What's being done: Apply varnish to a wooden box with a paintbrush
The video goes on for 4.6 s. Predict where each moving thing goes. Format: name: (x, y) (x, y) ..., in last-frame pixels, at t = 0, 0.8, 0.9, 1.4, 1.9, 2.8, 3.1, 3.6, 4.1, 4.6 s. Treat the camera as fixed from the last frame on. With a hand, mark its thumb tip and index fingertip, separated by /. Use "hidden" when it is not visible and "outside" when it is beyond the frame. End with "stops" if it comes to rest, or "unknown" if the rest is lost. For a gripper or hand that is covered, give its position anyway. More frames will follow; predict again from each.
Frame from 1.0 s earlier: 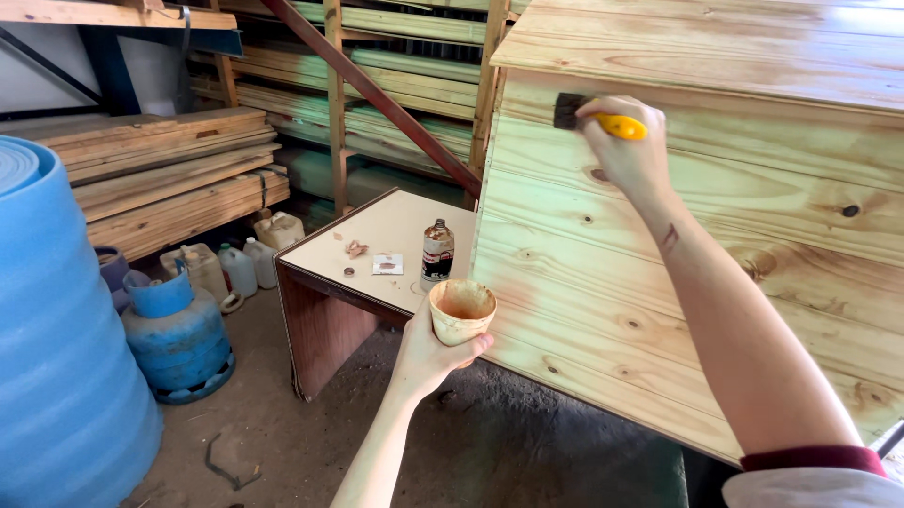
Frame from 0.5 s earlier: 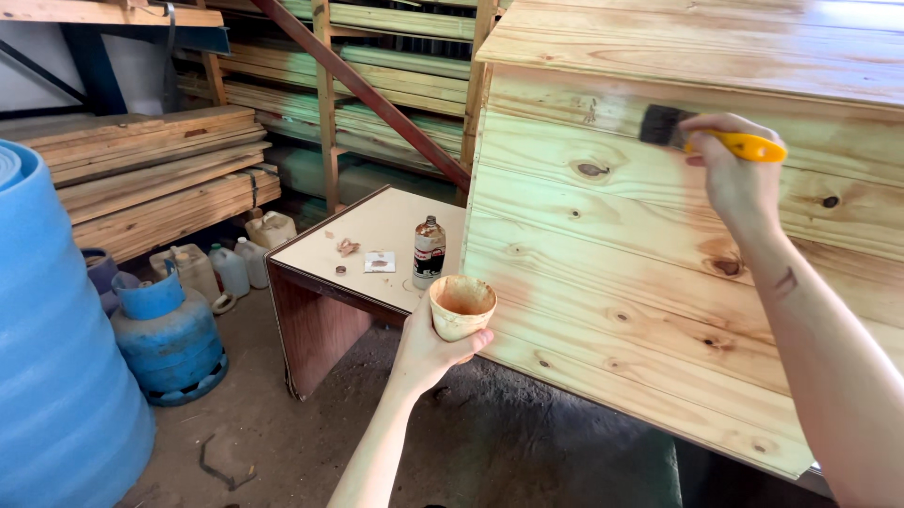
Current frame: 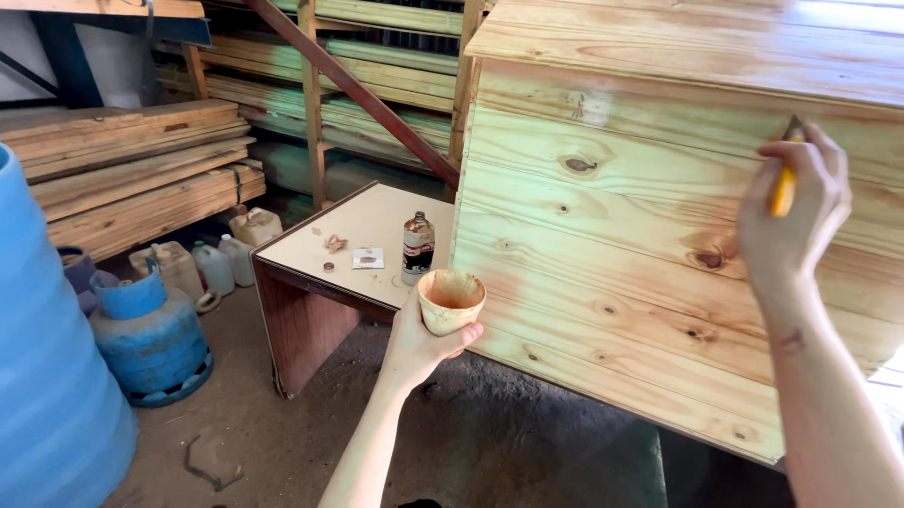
yellow-handled paintbrush: (787, 172) (554, 116) (538, 114) (546, 108) (642, 119) (721, 153) (613, 149) (514, 129) (515, 110) (614, 146)
stained varnish cup: (449, 302) (439, 301) (437, 301) (429, 303) (440, 303) (458, 309) (446, 309) (432, 310) (429, 309) (433, 316)
left hand: (480, 328)/(458, 286) (469, 328)/(447, 286) (466, 328)/(443, 284) (460, 329)/(436, 288) (471, 331)/(448, 286) (489, 337)/(466, 292) (483, 342)/(451, 303) (472, 343)/(440, 298) (459, 336)/(437, 299) (463, 342)/(442, 301)
right hand: (778, 168)/(762, 152) (546, 130)/(552, 117) (539, 126)/(536, 114) (529, 110)/(523, 94) (618, 118)/(628, 111) (714, 152)/(708, 147) (610, 167)/(599, 155) (502, 134)/(500, 125) (505, 114)/(504, 109) (608, 151)/(606, 147)

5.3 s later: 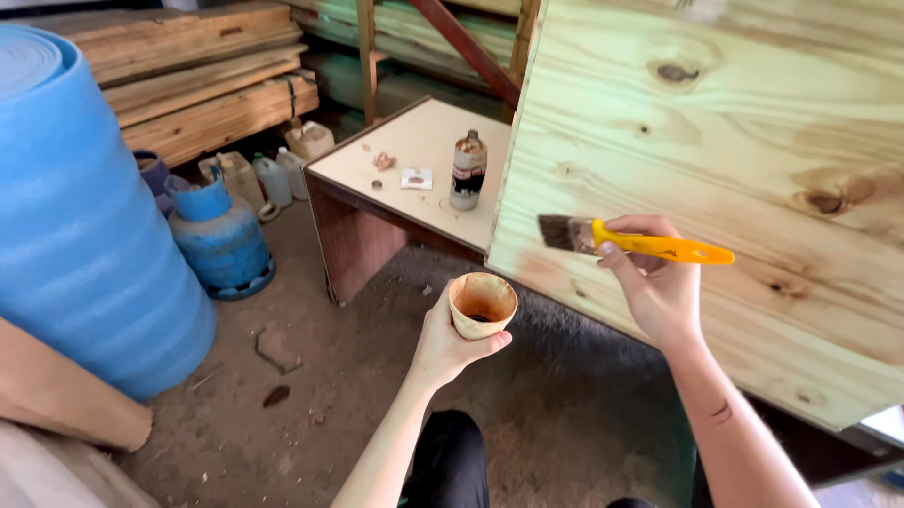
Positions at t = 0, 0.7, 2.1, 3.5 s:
yellow-handled paintbrush: (631, 244) (579, 341) (504, 403) (524, 352)
stained varnish cup: (482, 306) (493, 378) (483, 422) (487, 362)
left hand: (509, 339)/(483, 291) (520, 416)/(499, 353) (504, 461)/(489, 397) (514, 394)/(493, 342)
right hand: (600, 240)/(610, 222) (559, 354)/(577, 322) (497, 412)/(490, 406) (509, 361)/(507, 351)

